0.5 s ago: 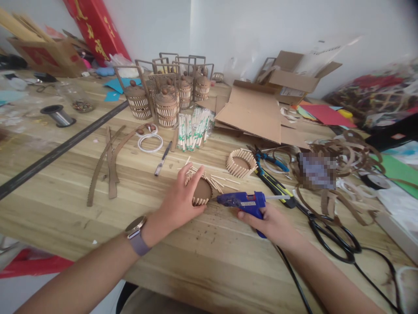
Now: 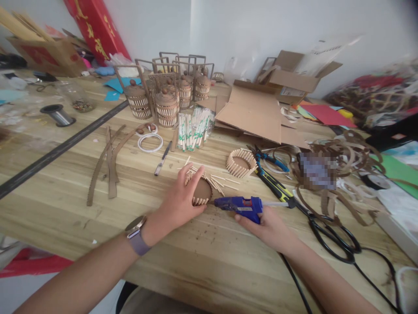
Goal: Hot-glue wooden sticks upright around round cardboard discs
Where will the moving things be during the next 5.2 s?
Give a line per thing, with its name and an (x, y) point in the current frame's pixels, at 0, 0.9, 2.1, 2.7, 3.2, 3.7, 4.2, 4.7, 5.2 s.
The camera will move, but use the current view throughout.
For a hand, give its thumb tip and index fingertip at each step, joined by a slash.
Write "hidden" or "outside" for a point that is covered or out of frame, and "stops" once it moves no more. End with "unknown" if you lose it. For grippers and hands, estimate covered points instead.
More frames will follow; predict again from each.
blue hot glue gun: (244, 207) (244, 207) (245, 212) (238, 226) stops
short wooden stick: hidden hidden hidden hidden (228, 186) (224, 194) (211, 200) stops
right hand: (234, 214)/(228, 211) (234, 214)/(227, 211) (236, 221)/(240, 231) (238, 216)/(249, 228) (232, 189)/(227, 188) (226, 192)/(225, 197) (213, 201)/(210, 203) stops

